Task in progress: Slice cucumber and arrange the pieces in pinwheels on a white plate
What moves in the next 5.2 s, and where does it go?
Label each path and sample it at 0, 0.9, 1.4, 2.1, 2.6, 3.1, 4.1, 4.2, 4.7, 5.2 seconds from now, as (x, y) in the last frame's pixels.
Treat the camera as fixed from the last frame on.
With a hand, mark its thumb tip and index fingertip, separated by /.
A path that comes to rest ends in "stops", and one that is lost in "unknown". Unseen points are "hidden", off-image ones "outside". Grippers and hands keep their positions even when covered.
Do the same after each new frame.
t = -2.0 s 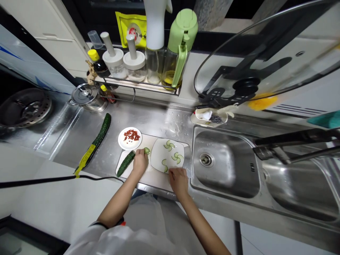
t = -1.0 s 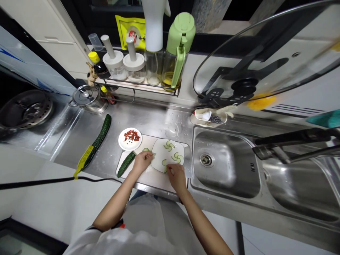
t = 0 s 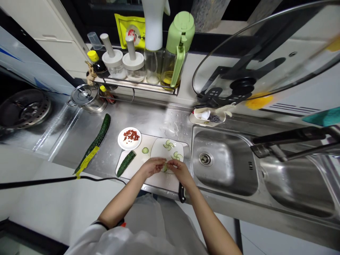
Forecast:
thin cucumber slice: (145, 150) (145, 150) (145, 150) (145, 150) (146, 150) (146, 150) (161, 160) (161, 160) (162, 160) (161, 157)
left hand: (166, 161)/(166, 160) (161, 165)/(162, 163) (161, 166)/(162, 163) (160, 165)/(160, 162) (146, 154)/(147, 152) (144, 152)/(143, 150) (161, 160)/(161, 160) (161, 159)/(160, 160) (162, 157)/(160, 157) (160, 156)/(159, 155)
right hand: (168, 164)/(167, 165) (170, 163)/(168, 164) (169, 162)/(167, 163) (168, 162)/(168, 164) (168, 163)/(167, 165) (168, 165)/(167, 166) (164, 159)/(162, 159) (164, 159)/(163, 160) (164, 161)/(163, 161) (165, 158)/(164, 159)

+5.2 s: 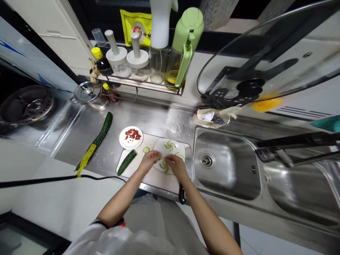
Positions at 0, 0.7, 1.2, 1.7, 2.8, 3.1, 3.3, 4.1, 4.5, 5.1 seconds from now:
thin cucumber slice: (162, 157) (158, 151) stops
thin cucumber slice: (146, 149) hidden hidden hidden (147, 150) (148, 151) (148, 151) (157, 158) (157, 158) (159, 153)
left hand: (162, 156)/(160, 155) (153, 152)/(155, 151) (154, 152)/(154, 149) (154, 152)/(154, 149) (145, 152)/(146, 148) (145, 152)/(147, 151) (145, 152)/(147, 151) (155, 159)/(155, 159) (157, 154)/(156, 158) (159, 152)/(157, 151)
right hand: (166, 159)/(166, 159) (162, 150)/(161, 152) (162, 150)/(161, 151) (162, 151)/(161, 151) (165, 163)/(162, 164) (164, 164)/(162, 165) (163, 164)/(161, 164) (160, 159)/(160, 159) stops

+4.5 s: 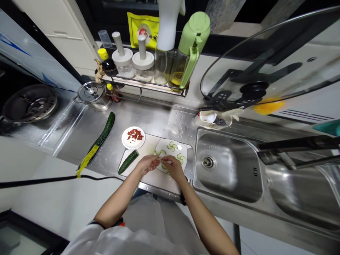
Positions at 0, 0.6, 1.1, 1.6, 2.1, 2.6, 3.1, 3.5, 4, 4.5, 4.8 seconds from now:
thin cucumber slice: (160, 159) (161, 154) stops
red goji berry: hidden hidden hidden hidden hidden hidden hidden (136, 140) (147, 144) (161, 153) (161, 154)
left hand: (160, 155)/(159, 158) (161, 153)/(160, 151) (160, 150)/(161, 150) (160, 149)/(161, 149) (159, 149)/(161, 147) (160, 148)/(161, 149) (141, 142)/(142, 141) (138, 140)/(138, 141) (146, 145)/(147, 145) (159, 154)/(160, 154) (159, 154)/(160, 154)
right hand: (163, 160)/(162, 160) (164, 159)/(165, 159) (164, 157)/(162, 157) (164, 155)/(162, 156) (163, 155)/(163, 156) (162, 155)/(162, 156) (165, 157)/(164, 157) (165, 159)/(163, 159) (166, 159)/(164, 159) (166, 158)/(164, 157) (164, 157)/(162, 153)

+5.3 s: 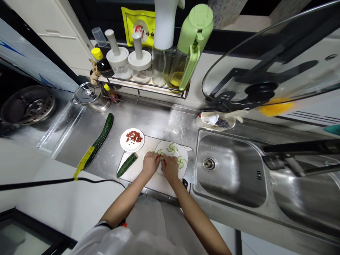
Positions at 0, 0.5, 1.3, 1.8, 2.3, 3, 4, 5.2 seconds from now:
red goji berry: hidden hidden (135, 142) (135, 144) (164, 148) (173, 150) stops
left hand: (158, 157)/(159, 157) (159, 157)/(159, 157) (138, 143)/(139, 145) (137, 144)/(139, 145) (162, 149)/(163, 148) (171, 150)/(172, 150) (168, 151)/(170, 150) (137, 142)/(136, 143)
right hand: (164, 160)/(162, 156) (164, 160)/(162, 157) (165, 163)/(163, 160) (166, 163)/(164, 161) (172, 160)/(170, 157) (176, 155)/(174, 150) (176, 156)/(175, 152) (171, 161)/(168, 158)

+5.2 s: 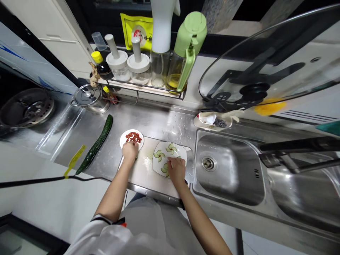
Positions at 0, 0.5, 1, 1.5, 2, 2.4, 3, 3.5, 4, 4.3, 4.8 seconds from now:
red goji berry: (134, 142) (143, 147) (179, 163) (181, 164) (182, 163) (181, 163) (179, 162) stops
left hand: (137, 143)/(136, 144) (143, 147)/(144, 148) (177, 162)/(176, 164) (180, 164)/(179, 165) (179, 164)/(179, 163) (180, 164)/(179, 163) (177, 163)/(176, 163) (170, 161)/(171, 162) (134, 146)/(134, 146) stops
right hand: (170, 161)/(168, 158) (175, 164)/(172, 161) (187, 168)/(184, 164) (184, 167)/(181, 162) (184, 166)/(181, 162) (184, 166)/(181, 162) (184, 165)/(181, 161) (184, 166)/(181, 162) (176, 166)/(173, 162) (173, 166)/(171, 163) (173, 166)/(170, 164)

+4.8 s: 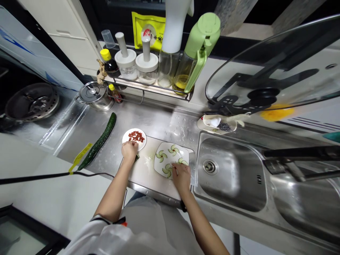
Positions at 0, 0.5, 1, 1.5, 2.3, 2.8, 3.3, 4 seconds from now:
red goji berry: (133, 143) (158, 157) (168, 170) stops
left hand: (135, 143)/(136, 144) (157, 158)/(158, 157) (168, 170)/(167, 172) (168, 171)/(168, 172) (164, 166)/(165, 164) (156, 163)/(156, 159) (156, 163)/(156, 159) (153, 165)/(153, 160)
right hand: (175, 167)/(172, 165) (175, 169)/(172, 166) (174, 173)/(171, 171) (173, 174)/(169, 170) (180, 174)/(178, 169) (186, 172)/(186, 168) (186, 170)/(185, 168) (180, 170)/(183, 166)

